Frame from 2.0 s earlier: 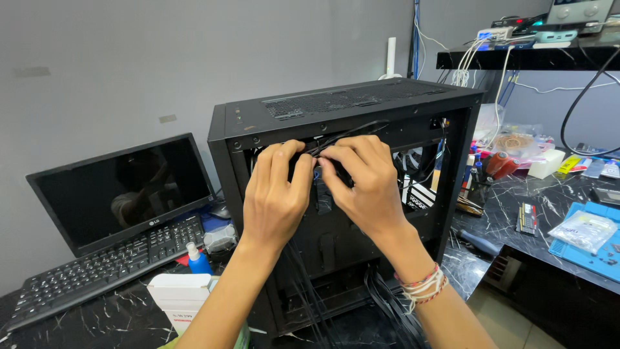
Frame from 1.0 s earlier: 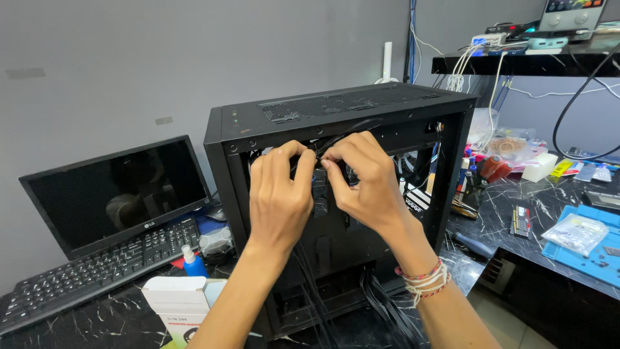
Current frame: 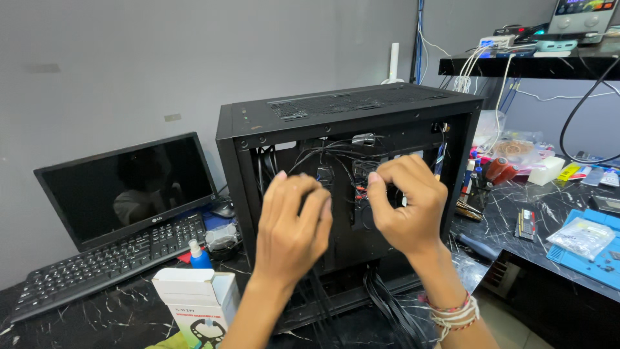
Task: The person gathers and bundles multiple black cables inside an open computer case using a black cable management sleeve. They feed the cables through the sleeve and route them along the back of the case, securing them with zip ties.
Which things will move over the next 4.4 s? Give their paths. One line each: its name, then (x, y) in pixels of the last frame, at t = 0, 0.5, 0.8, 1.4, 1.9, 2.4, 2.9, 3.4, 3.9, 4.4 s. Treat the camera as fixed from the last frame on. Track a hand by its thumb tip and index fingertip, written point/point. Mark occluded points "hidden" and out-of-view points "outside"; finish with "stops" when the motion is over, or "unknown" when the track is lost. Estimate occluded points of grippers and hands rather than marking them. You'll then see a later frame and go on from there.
bundle of long black cables: (315, 291) (315, 291) (315, 291) (290, 215) (281, 213) (280, 214) (278, 214) (282, 216) stops
black zip tie: hidden (362, 183) (359, 176) (282, 189) (274, 190) (273, 189) (272, 188) (277, 187) stops
left hand: (327, 197)/(327, 195) (330, 214)/(325, 200) (259, 209)/(270, 198) (278, 217)/(273, 196) (265, 206)/(266, 196) (261, 201)/(264, 194) (256, 198)/(262, 195) (262, 199)/(264, 193) (264, 198)/(264, 188) (267, 197)/(270, 189)
right hand: (376, 170)/(371, 197) (377, 194)/(375, 198) (367, 192)/(366, 198) (299, 204)/(288, 196) (283, 197)/(270, 195) (285, 195)/(270, 190) (282, 196)/(272, 197) (284, 192)/(285, 199) (289, 192)/(289, 200) (285, 189)/(279, 190)

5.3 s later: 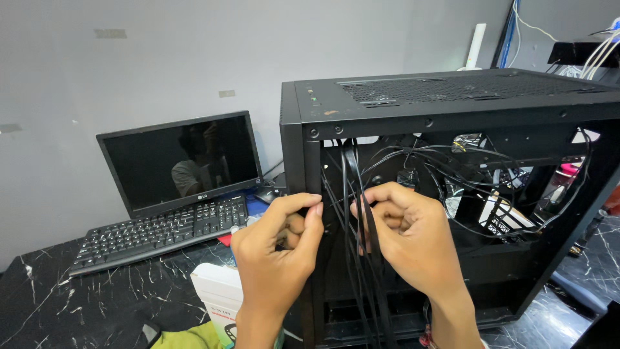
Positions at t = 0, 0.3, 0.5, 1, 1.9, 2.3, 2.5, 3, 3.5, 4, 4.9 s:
bundle of long black cables: (360, 238) (360, 238) (360, 238) (360, 238) (358, 235) (361, 233) (360, 234) (362, 232) (365, 230) (371, 208) (351, 241)
black zip tie: (339, 200) (344, 199) (342, 199) (347, 199) (354, 187) (359, 188) (358, 189) (361, 183) hidden hidden hidden
left hand: (315, 206)/(318, 205) (315, 207)/(319, 207) (314, 208)/(318, 208) (318, 213)/(326, 206) (335, 202)/(341, 193) (334, 203)/(349, 195) (338, 203)/(350, 196) (337, 209)/(339, 205) (355, 219)/(352, 202) (349, 224)/(371, 195) (351, 160)/(333, 207)
right hand: (366, 211)/(356, 215) (365, 199)/(359, 209) (363, 200)/(356, 210) (365, 199)/(355, 211) (364, 194)/(348, 194) (365, 193)/(358, 197) (366, 195)/(360, 200) (370, 189)/(351, 198) (385, 190)/(379, 230) (360, 224)/(354, 232) (358, 232)/(326, 236)

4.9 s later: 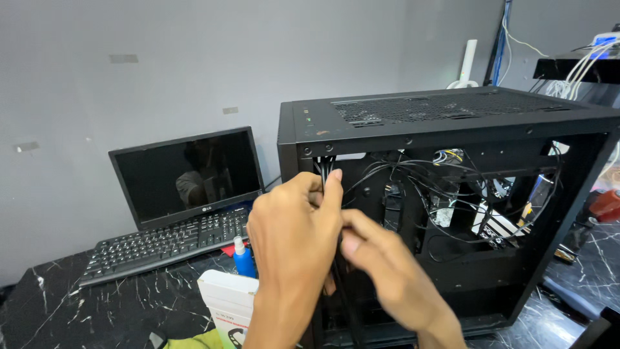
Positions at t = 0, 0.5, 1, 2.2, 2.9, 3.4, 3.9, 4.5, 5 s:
bundle of thin black wires: (410, 168) (410, 168) (410, 168) (410, 168) (410, 168) (432, 174) (445, 178) (447, 187) (442, 186)
bundle of long black cables: (338, 247) (339, 240) (341, 235) (344, 239) (348, 239) (431, 328) stops
left hand: (336, 175)/(321, 217) (338, 182)/(353, 203) (340, 184)/(335, 216) (334, 225)/(334, 203) (334, 223)/(326, 205) (428, 193)/(441, 197) (429, 167)/(448, 175) (426, 170)/(451, 162) (427, 169)/(446, 161)
right hand: (340, 238)/(314, 242) (344, 224)/(310, 226) (340, 225)/(324, 237) (351, 208)/(342, 196) (375, 205)/(369, 201) (473, 245)/(463, 233) (489, 238)/(472, 224) (514, 207)/(501, 197) (485, 204)/(481, 219)

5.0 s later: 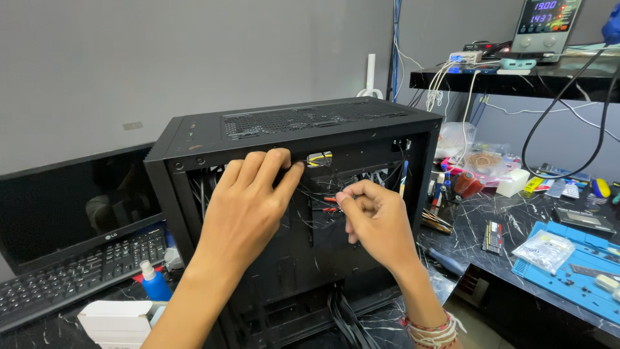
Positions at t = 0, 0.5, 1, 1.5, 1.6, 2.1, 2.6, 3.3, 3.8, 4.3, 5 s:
bundle of thin black wires: (320, 184) (326, 165) (327, 164) (326, 167) (325, 167) (319, 167) (315, 162) (312, 169) (318, 167) (316, 166) (305, 167)
left hand: (281, 172)/(294, 164) (286, 166)/(300, 160) (292, 172)/(299, 164) (289, 171)/(291, 161) (288, 170)/(289, 163) (289, 166)/(287, 158) (273, 167)/(281, 169) (295, 175)/(284, 188) (290, 169)/(293, 171) (286, 173)/(291, 172) (269, 204)/(288, 182)
right hand: (340, 196)/(339, 209) (356, 193)/(350, 191) (372, 173)/(367, 172) (373, 168)/(368, 163) (373, 171)/(366, 167) (361, 187)/(356, 182) (356, 184)/(349, 173) (356, 173)/(347, 167) (352, 173)/(345, 165) (340, 173)/(337, 162) (344, 177)/(334, 162)

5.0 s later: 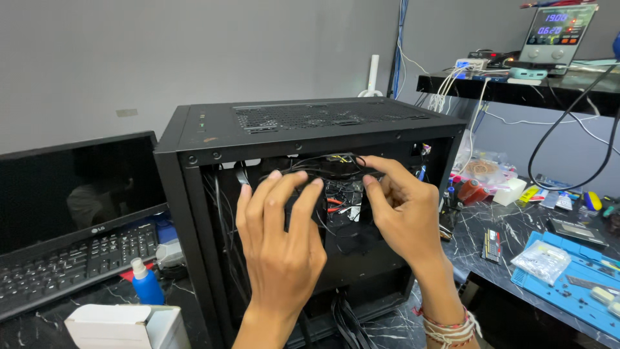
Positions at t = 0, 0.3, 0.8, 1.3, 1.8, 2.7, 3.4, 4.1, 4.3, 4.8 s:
bundle of thin black wires: (325, 167) (319, 168) (320, 167) (319, 169) (314, 169) (311, 171) (303, 171) (308, 171) (303, 171) (299, 173)
left hand: (293, 206)/(317, 184) (304, 197)/(319, 197) (295, 203)/(312, 221) (278, 224)/(291, 240) (265, 212)/(289, 209) (289, 187)/(279, 176) (275, 184)/(277, 187) (274, 189)/(288, 176) (262, 191)/(277, 177) (267, 183)/(271, 182)
right hand: (369, 180)/(359, 162) (365, 183)/(350, 169) (363, 184)/(350, 169) (363, 185)/(350, 170) (353, 187)/(350, 161) (327, 184)/(331, 161) (301, 187)/(297, 184) (290, 195)/(284, 191) (279, 191)/(274, 186) (298, 194)/(293, 181)

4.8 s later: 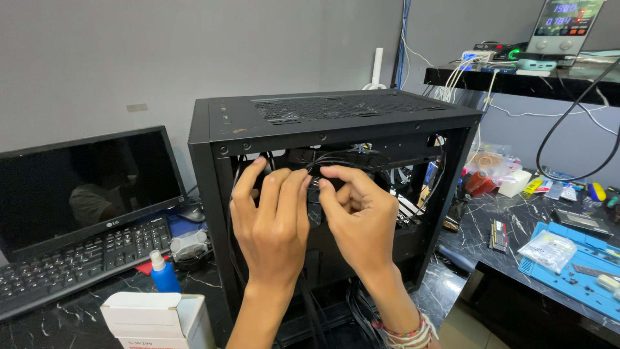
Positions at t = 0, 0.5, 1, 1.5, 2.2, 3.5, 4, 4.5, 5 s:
bundle of thin black wires: (327, 163) (326, 167) (322, 174) (328, 177) (332, 185) (334, 198) stops
left hand: (298, 173)/(303, 172) (305, 175)/(303, 184) (308, 174)/(303, 186) (307, 176)/(304, 186) (310, 179)/(307, 190) (332, 208)/(319, 207) (330, 218)/(317, 205) stops
right hand: (325, 184)/(320, 171) (312, 190)/(306, 180) (328, 186)/(334, 176) (333, 190)/(348, 175) (332, 211)/(347, 215) (338, 223)/(349, 202) (340, 221)/(349, 201) (359, 215)/(367, 210) (342, 212)/(350, 202)

